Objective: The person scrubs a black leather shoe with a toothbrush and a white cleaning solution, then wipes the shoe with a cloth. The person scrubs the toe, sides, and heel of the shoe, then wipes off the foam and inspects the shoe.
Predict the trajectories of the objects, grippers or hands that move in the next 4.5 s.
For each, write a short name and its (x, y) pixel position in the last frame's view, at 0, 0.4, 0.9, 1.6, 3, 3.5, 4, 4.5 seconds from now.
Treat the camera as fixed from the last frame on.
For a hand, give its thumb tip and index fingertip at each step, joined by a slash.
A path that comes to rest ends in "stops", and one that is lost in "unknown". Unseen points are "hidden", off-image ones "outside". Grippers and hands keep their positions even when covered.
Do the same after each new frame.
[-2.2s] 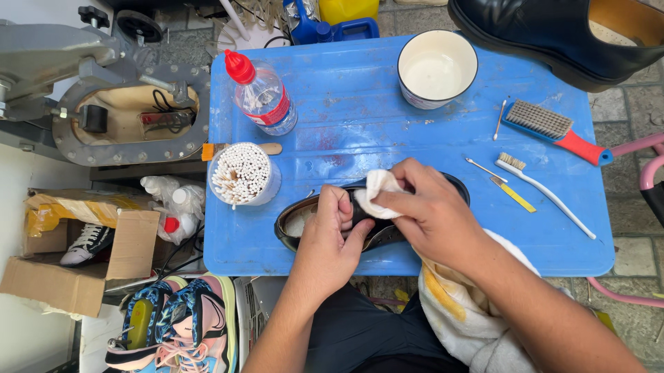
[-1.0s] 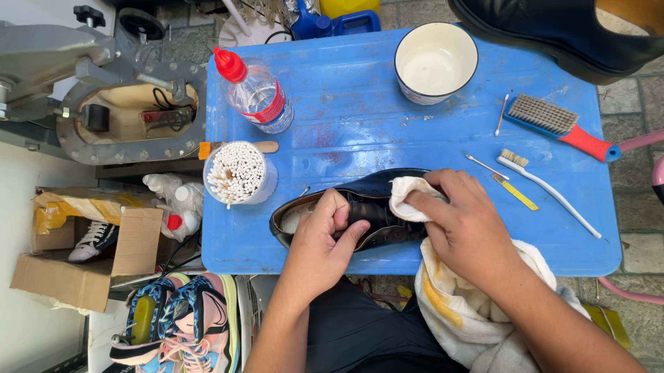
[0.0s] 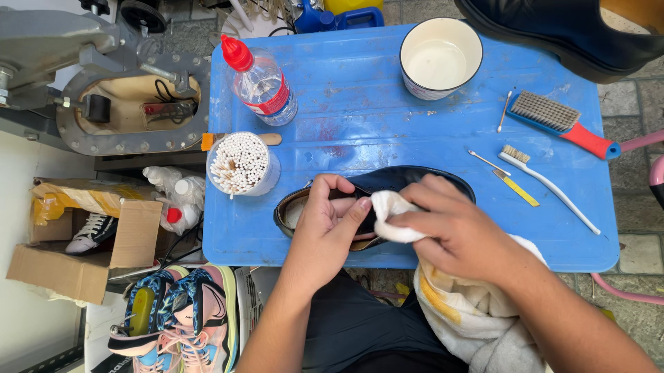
white cloth with yellow stain: (459, 293) (461, 304) (462, 305) (465, 299) (460, 292) (468, 290) (475, 290) (469, 280)
left hand: (366, 201)/(354, 196) (365, 202)/(360, 200) (361, 206)/(349, 208) (308, 191)/(341, 169) (303, 188)/(344, 162) (303, 191)/(338, 155) (372, 207)/(344, 157) (383, 183)/(352, 174)
right hand: (415, 238)/(389, 225) (405, 260)/(376, 245) (405, 260)/(373, 241) (414, 256)/(377, 244) (422, 244)/(386, 213) (433, 229)/(398, 199) (432, 212)/(414, 195) (437, 206)/(420, 197)

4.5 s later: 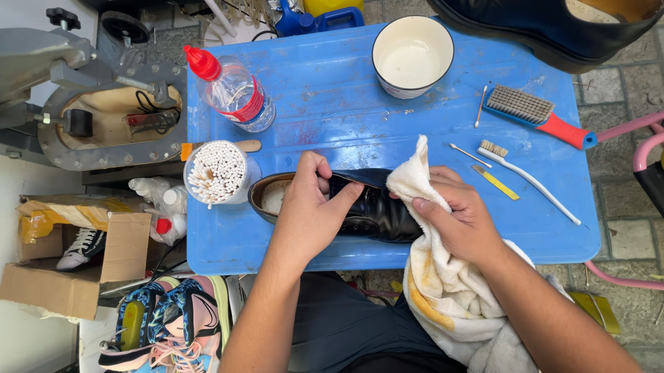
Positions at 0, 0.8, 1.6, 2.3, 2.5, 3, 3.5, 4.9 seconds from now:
white cloth with yellow stain: (448, 275) (447, 295) (447, 289) (451, 298) (450, 300) (456, 292) (479, 269) (477, 296)
left hand: (359, 183)/(328, 175) (356, 172)/(340, 135) (356, 173)/(340, 133) (356, 170)/(332, 135) (357, 171)/(336, 135) (360, 176)/(340, 141) (347, 192)/(308, 141) (384, 244)/(371, 213)
right hand: (414, 203)/(397, 194) (389, 226)/(370, 186) (405, 228)/(386, 194) (401, 249)/(375, 227) (390, 246)/(374, 231) (417, 237)/(394, 218) (481, 209)/(484, 214) (463, 239)/(480, 219)

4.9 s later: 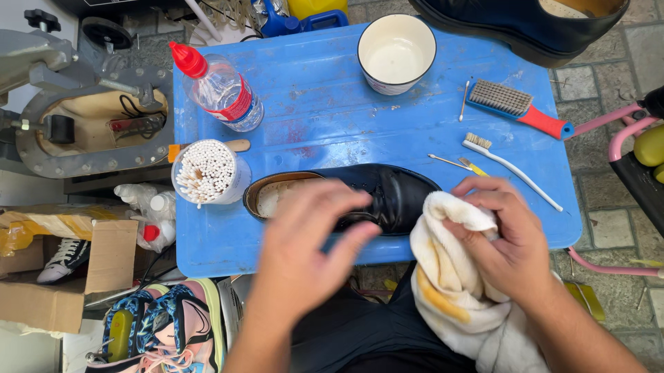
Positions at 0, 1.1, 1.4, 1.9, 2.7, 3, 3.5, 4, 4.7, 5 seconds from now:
black leather shoe: (348, 199) (335, 202) (332, 202) (342, 202) (349, 201) (344, 206) (344, 207) (345, 210) (347, 209) (350, 206)
white cloth with yellow stain: (465, 280) (421, 276) (415, 267) (417, 269) (432, 281) (438, 276) (440, 277) (428, 280) (448, 281) (439, 278)
left hand: (371, 230)/(358, 200) (338, 162)/(339, 159) (317, 156)/(311, 162) (338, 203)/(344, 178) (339, 204)/(332, 181) (362, 247)/(333, 191) (367, 263)/(344, 184) (367, 272)/(336, 174) (366, 269)/(329, 155) (366, 266)/(333, 155)
right hand: (449, 226)/(463, 205) (363, 201)/(347, 181) (348, 199)/(335, 182) (354, 192)/(342, 174) (402, 216)/(396, 191) (403, 210)/(384, 189) (389, 239)/(367, 229) (366, 210)/(352, 195) (396, 226)/(385, 210) (385, 219)/(372, 203)

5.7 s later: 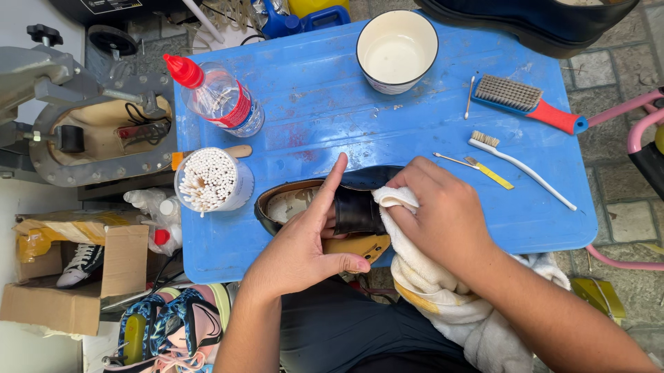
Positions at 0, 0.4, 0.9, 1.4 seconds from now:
white cloth with yellow stain: (441, 285) (444, 299) (441, 290) (434, 289)
left hand: (372, 273)/(338, 156) (370, 277)/(338, 158) (353, 233)/(331, 147) (351, 234)/(325, 147)
right hand: (387, 201)/(396, 190) (379, 239)/(372, 219) (376, 217)/(367, 200) (366, 211)/(359, 197)

